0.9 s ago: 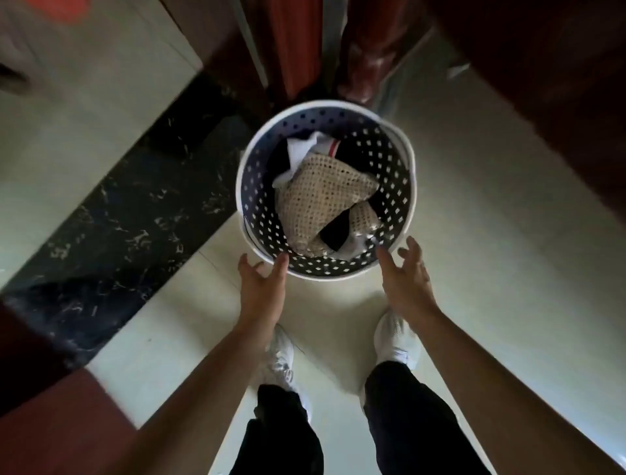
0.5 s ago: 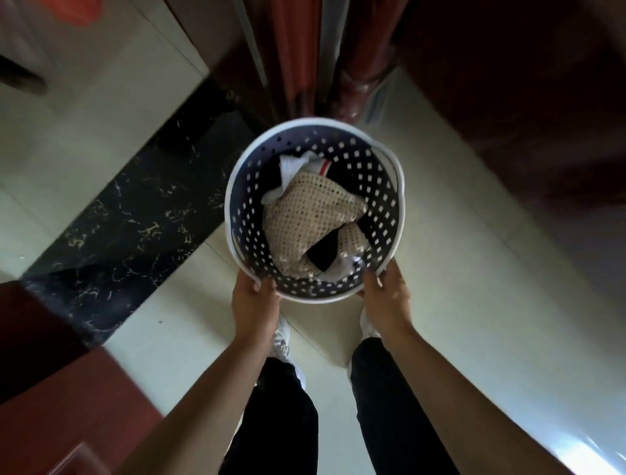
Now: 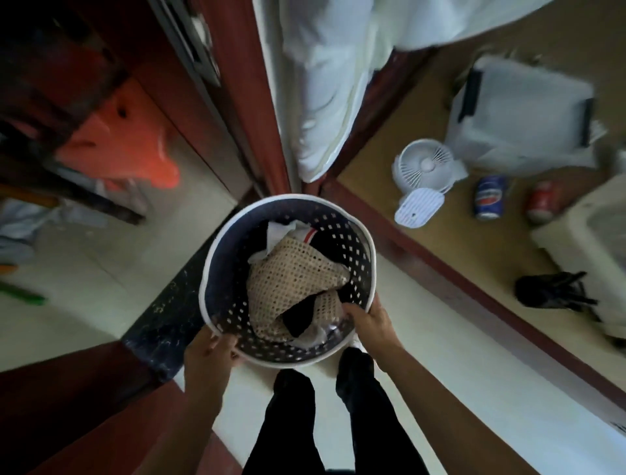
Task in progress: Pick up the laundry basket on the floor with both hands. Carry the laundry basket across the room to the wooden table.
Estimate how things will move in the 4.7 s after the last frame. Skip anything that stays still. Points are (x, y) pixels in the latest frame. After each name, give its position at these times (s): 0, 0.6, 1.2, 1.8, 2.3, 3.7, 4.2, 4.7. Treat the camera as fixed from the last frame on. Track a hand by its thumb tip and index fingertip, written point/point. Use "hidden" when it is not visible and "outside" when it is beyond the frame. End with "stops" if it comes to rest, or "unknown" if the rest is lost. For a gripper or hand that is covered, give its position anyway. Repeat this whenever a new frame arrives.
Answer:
round perforated laundry basket with clothes: (289, 280) (434, 399) outside hidden hidden hidden hidden hidden
left hand: (235, 337)/(240, 321) (291, 387)/(312, 329) outside unknown
right hand: (344, 304)/(348, 285) outside outside unknown

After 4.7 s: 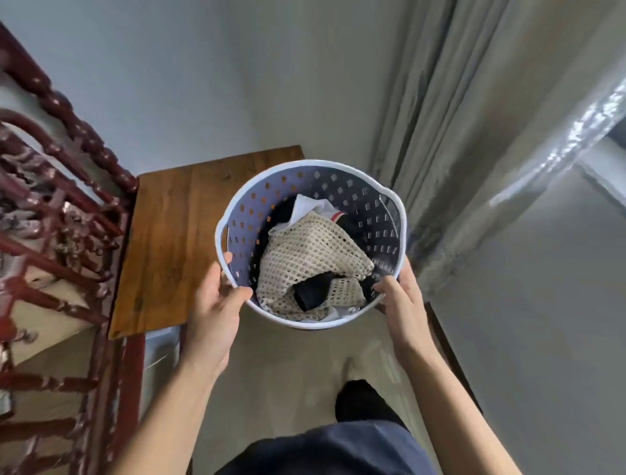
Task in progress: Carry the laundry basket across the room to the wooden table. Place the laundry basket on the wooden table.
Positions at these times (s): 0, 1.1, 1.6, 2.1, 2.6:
round perforated laundry basket with clothes: (311, 243) (181, 177) (189, 178) (169, 164) (144, 148)
left hand: (251, 286)/(245, 254) (145, 210)/(145, 196) (166, 212)/(145, 213) (151, 201)/(151, 202) (123, 183)/(122, 189)
right hand: (379, 287)/(369, 248) (219, 186)/(216, 172) (221, 187)/(232, 172) (198, 169)/(217, 153) (168, 152)/(191, 140)

